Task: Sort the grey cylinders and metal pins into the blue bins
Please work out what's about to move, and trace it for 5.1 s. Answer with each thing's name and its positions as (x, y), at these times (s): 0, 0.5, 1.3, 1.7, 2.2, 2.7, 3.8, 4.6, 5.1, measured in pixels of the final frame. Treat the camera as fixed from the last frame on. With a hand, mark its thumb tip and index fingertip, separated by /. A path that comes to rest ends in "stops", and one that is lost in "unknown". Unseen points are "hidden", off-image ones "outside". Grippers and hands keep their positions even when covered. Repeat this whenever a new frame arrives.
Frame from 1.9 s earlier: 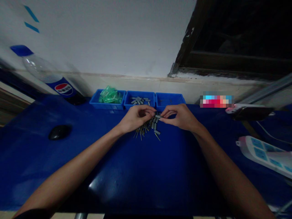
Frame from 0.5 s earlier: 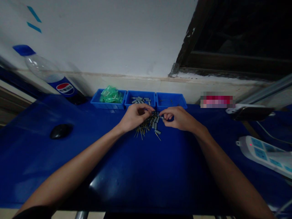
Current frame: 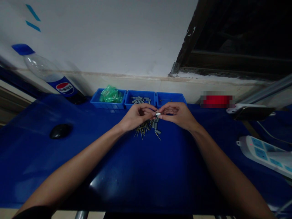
grey cylinder: (158, 114) (148, 102) hidden hidden hidden hidden hidden hidden hidden
grey cylinder: hidden hidden (164, 119) (158, 114) (155, 113) (147, 102) hidden hidden hidden
grey cylinder: hidden hidden hidden hidden hidden hidden (163, 110) (146, 102) hidden
left hand: (156, 115)/(158, 112) (148, 104)/(148, 100) (150, 108)/(152, 107) (157, 116)/(159, 113) (155, 115)/(154, 111) (147, 104)/(145, 101) (155, 113)/(157, 109) (147, 104)/(146, 102) (148, 104)/(148, 103)
right hand: (158, 117)/(159, 113) (163, 121)/(160, 118) (166, 122)/(162, 122) (159, 119)/(161, 115) (160, 120)/(162, 117) (162, 120)/(157, 116) (161, 109)/(163, 109) (157, 116)/(156, 115) (160, 122)/(155, 122)

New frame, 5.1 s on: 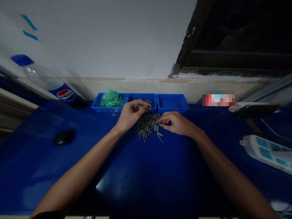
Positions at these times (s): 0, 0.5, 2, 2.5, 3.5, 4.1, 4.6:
grey cylinder: (158, 122) (165, 121) hidden hidden hidden hidden hidden
left hand: (149, 107)/(149, 106) (152, 112)/(155, 111) (152, 110)/(151, 108) (153, 112)/(154, 111) (158, 116)/(158, 112) (149, 107)/(149, 105) (151, 110)/(152, 109)
right hand: (161, 125)/(156, 125) (165, 124)/(160, 123) (163, 120)/(157, 120) (164, 121)/(161, 121) (159, 119)/(160, 115) (161, 122)/(154, 121) (163, 120)/(159, 119)

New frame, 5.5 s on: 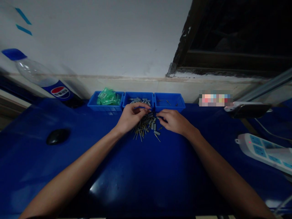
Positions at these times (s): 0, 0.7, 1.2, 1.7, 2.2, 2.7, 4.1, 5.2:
grey cylinder: hidden (160, 115) (155, 113) (144, 103) hidden hidden hidden hidden
left hand: (150, 111)/(151, 109) (148, 111)/(150, 110) (154, 114)/(155, 112) (145, 105)/(141, 102) (147, 107)/(145, 106) (148, 109)/(148, 108) (146, 106)/(146, 106) (148, 108)/(149, 108)
right hand: (160, 119)/(155, 119) (159, 118)/(156, 117) (155, 117)/(157, 114) (157, 125)/(153, 125) (159, 121)/(153, 122) (159, 118)/(155, 119) (155, 121)/(149, 121) (157, 127)/(152, 124)

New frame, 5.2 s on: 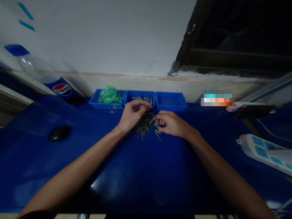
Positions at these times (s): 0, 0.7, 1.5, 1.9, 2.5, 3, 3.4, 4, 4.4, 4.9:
grey cylinder: (156, 122) (156, 119) (146, 104) hidden hidden hidden hidden hidden hidden hidden
grey cylinder: hidden hidden hidden (159, 121) (160, 118) (158, 110) (153, 109) hidden hidden hidden
grey cylinder: (158, 132) (158, 132) (158, 132) (158, 132) (158, 132) (158, 132) (158, 132) (158, 132) (157, 126) (154, 117)
left hand: (149, 106)/(151, 106) (152, 111)/(153, 109) (148, 105)/(146, 101) (148, 105)/(149, 104) (149, 108)/(151, 107) (157, 112)/(158, 110) (152, 110)/(153, 107) (145, 102)/(146, 102) (148, 106)/(151, 106) (149, 109)/(152, 107)
right hand: (158, 126)/(153, 123) (156, 120)/(156, 120) (157, 125)/(155, 123) (160, 124)/(156, 123) (159, 121)/(155, 120) (157, 111)/(159, 110) (155, 114)/(158, 111) (159, 131)/(158, 126) (160, 130)/(155, 128) (157, 121)/(154, 119)

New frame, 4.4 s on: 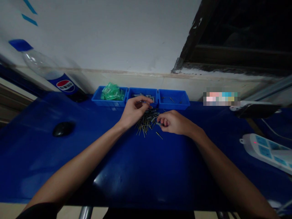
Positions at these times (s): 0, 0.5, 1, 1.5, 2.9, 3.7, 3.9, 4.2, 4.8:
grey cylinder: (159, 123) (157, 114) (156, 109) hidden hidden hidden hidden hidden hidden
left hand: (150, 104)/(153, 103) (151, 106)/(154, 105) (156, 108)/(156, 106) (148, 102)/(149, 101) (152, 105)/(151, 103) (149, 108)/(152, 105) (150, 108)/(154, 105) stops
right hand: (162, 127)/(157, 126) (160, 119)/(156, 117) (158, 113)/(159, 108) (157, 120)/(152, 120) (156, 113)/(156, 110) (158, 118)/(153, 114) (157, 119)/(152, 115) (156, 117)/(152, 115) (159, 117)/(154, 115)

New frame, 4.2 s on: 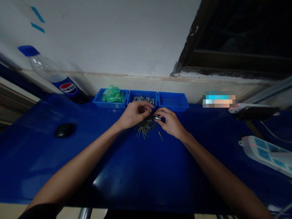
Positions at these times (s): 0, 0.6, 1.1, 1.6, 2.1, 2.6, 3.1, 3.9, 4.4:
grey cylinder: (157, 117) (157, 117) (158, 112) (146, 102) hidden hidden hidden hidden hidden
left hand: (152, 111)/(155, 109) (152, 111)/(155, 109) (156, 113)/(157, 110) (148, 104)/(148, 100) (148, 104)/(150, 101) (149, 107)/(152, 103) (153, 110)/(155, 107) (148, 103)/(147, 96) (149, 104)/(149, 101)
right hand: (156, 119)/(152, 117) (159, 119)/(154, 117) (158, 114)/(157, 108) (156, 120)/(151, 118) (160, 118)/(155, 117) (160, 118)/(152, 115) (158, 110)/(160, 108) (150, 127)/(143, 125) (152, 123)/(147, 123)

